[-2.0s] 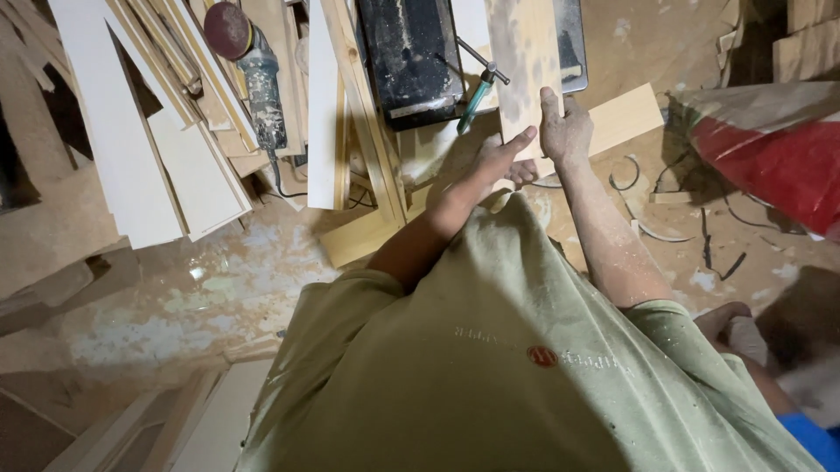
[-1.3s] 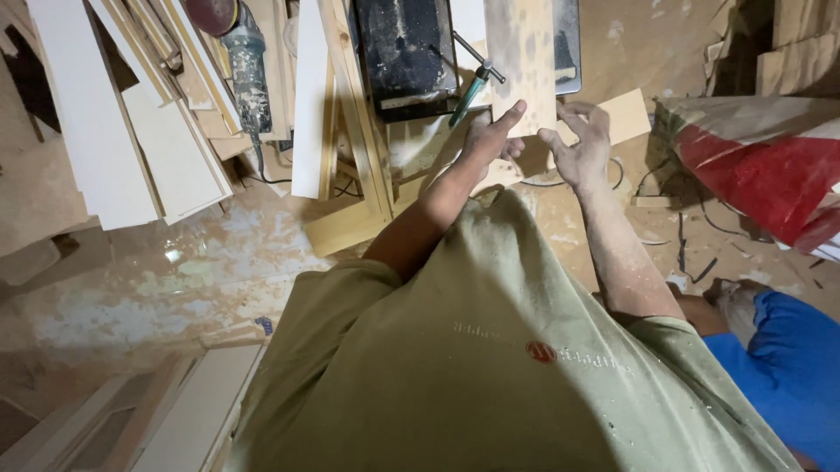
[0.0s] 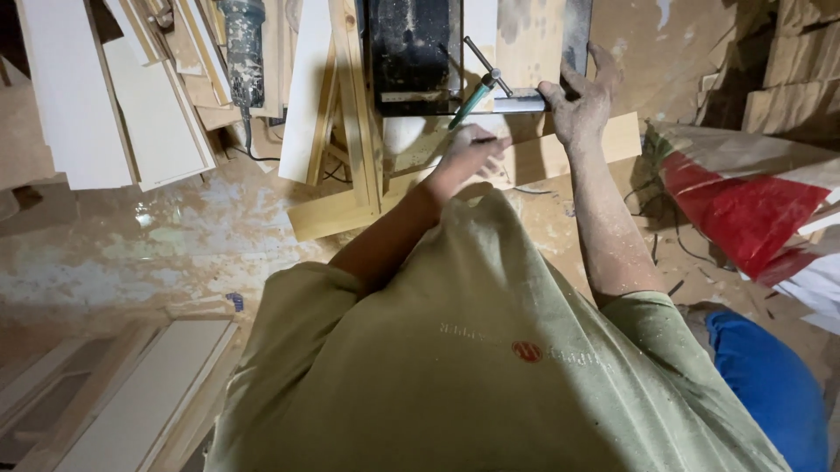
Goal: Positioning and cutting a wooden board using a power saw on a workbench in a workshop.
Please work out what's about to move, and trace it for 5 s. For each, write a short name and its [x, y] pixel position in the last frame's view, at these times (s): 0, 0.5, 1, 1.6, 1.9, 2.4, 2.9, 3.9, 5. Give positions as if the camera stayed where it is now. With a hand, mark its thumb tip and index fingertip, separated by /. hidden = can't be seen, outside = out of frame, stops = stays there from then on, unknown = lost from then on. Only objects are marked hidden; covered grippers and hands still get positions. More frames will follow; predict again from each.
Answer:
long pale wooden board: [530, 42] [535, 24] [539, 1] outside outside outside outside outside [581, 29]
narrow wooden strip: hidden hidden hidden hidden hidden outside outside hidden [294, 12]
left hand: [509, 140]/[498, 143] [407, 87]/[403, 89] [425, 34]/[403, 19] [427, 33]/[402, 13] [427, 30]/[402, 12] [425, 37]/[401, 18] [415, 36]/[391, 16] outside [327, 29]/[292, 31]
right hand: [539, 82]/[559, 62] [546, 50]/[571, 23] [552, 18]/outside outside outside outside outside [598, 238]/[602, 223] [581, 217]/[585, 205]

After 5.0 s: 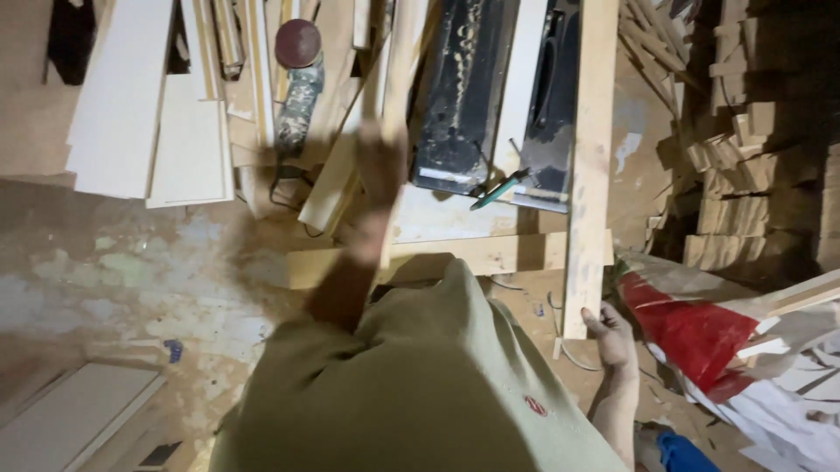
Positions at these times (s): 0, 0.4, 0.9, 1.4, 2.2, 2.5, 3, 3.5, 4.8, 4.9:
long pale wooden board: [593, 157] [586, 193] [569, 232] [544, 346] [514, 384] [513, 371] [517, 350] [514, 336] [516, 305] [517, 305]
narrow wooden strip: [400, 92] [388, 127] [406, 155] [402, 200] stops
left hand: [408, 110]/[376, 104] [393, 239]/[376, 230] [407, 271]/[397, 254] [545, 299]/[532, 290] [523, 313]/[510, 313] [522, 299]/[506, 303] [525, 275]/[502, 257] [526, 250]/[503, 234] [525, 256]/[511, 271] [525, 258]/[515, 273]
right hand: [581, 305]/[584, 296] [574, 309]/[576, 308] [560, 319]/[561, 327] outside outside outside outside outside outside [549, 438]/[541, 433]

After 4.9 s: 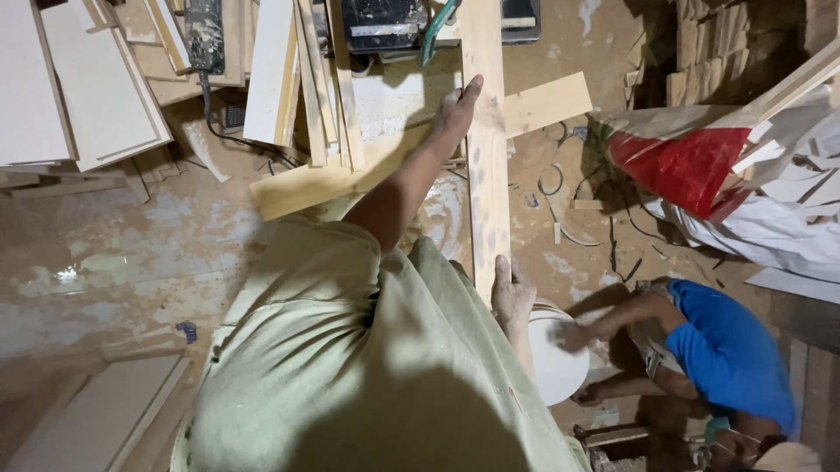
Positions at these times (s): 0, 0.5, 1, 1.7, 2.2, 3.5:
long pale wooden board: [487, 144] [487, 138] [486, 130] [484, 126] [481, 104] [479, 62]
left hand: [479, 77]/[475, 105] [480, 81]/[472, 97] [480, 84]/[480, 106] [480, 105]/[479, 124] [485, 104]/[476, 124] [474, 39]/[464, 66]
right hand: [551, 274]/[544, 277] [502, 234]/[508, 230] [501, 213]/[505, 209] [496, 183]/[494, 184] [491, 165]/[495, 162] [490, 102]/[492, 104]

